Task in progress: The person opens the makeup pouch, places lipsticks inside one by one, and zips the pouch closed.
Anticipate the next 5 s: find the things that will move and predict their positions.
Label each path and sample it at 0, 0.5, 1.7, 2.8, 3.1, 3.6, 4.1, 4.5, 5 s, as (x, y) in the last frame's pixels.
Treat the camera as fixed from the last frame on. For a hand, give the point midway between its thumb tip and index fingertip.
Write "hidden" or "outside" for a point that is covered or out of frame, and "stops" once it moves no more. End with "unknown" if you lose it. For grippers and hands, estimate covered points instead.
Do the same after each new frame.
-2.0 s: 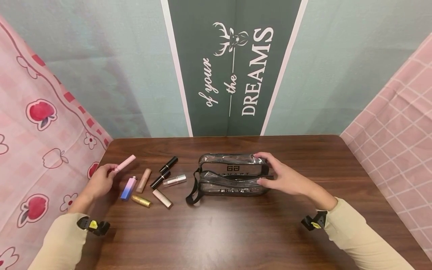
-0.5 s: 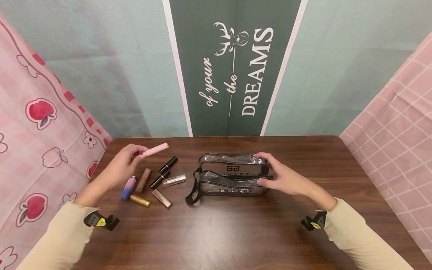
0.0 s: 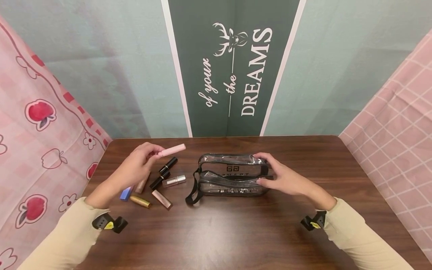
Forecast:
pale pink lipstick tube: (172, 150) (199, 153) (235, 163) hidden hidden hidden hidden hidden hidden
left hand: (164, 155) (192, 157) (229, 166) (237, 164) (237, 165) (235, 171) (233, 168) (219, 163) (195, 157)
right hand: (260, 170) (261, 170) (259, 171) (264, 162) (264, 163) (262, 169) stops

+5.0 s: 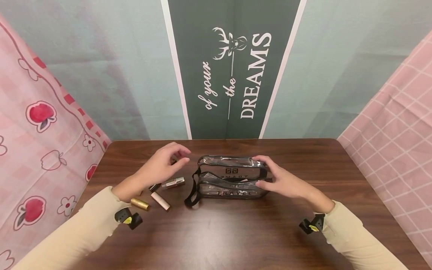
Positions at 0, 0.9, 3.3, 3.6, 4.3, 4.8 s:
blue and pink gradient lipstick: (127, 187) (127, 187) (130, 177) (131, 175) (132, 171) (137, 166)
left hand: (192, 159) (167, 163) (125, 186) (125, 182) (128, 179) (133, 174)

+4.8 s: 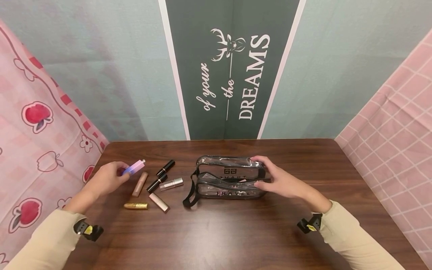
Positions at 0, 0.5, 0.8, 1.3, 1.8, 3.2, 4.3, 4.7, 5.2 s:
blue and pink gradient lipstick: (134, 168) (136, 162) (139, 160) (150, 156) (164, 155) (205, 159) (229, 164) (229, 165) (231, 171)
left hand: (130, 175) (133, 168) (136, 165) (146, 161) (162, 161) (205, 164) (229, 166) stops

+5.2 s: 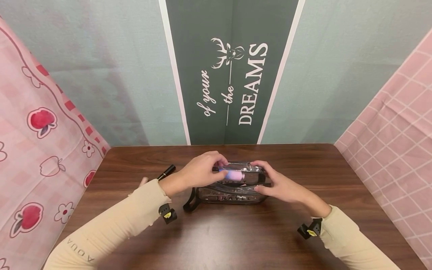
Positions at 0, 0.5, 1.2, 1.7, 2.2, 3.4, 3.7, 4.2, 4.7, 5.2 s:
blue and pink gradient lipstick: (232, 175) (232, 199) stops
left hand: (231, 171) (232, 170) (225, 168) (206, 167) (184, 164) (143, 190) (139, 198) (139, 202) stops

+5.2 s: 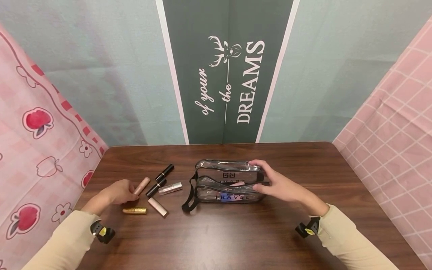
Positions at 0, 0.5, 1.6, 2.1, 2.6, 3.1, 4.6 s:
beige lipstick tube: (141, 187) (143, 185) (142, 175) (142, 164) (144, 157) (150, 155) (192, 159)
left hand: (136, 202) (137, 198) (136, 184) (137, 173) (139, 165) (143, 163) (186, 163)

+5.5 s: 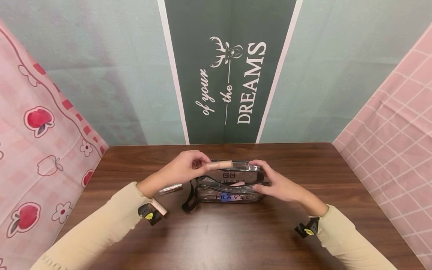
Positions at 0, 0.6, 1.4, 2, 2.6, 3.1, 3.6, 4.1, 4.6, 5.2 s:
beige lipstick tube: (219, 165) (226, 169) (229, 184) stops
left hand: (213, 170) (221, 173) (222, 172) (220, 170) (209, 169) (180, 166) (160, 168) (159, 173) (163, 175) (165, 176)

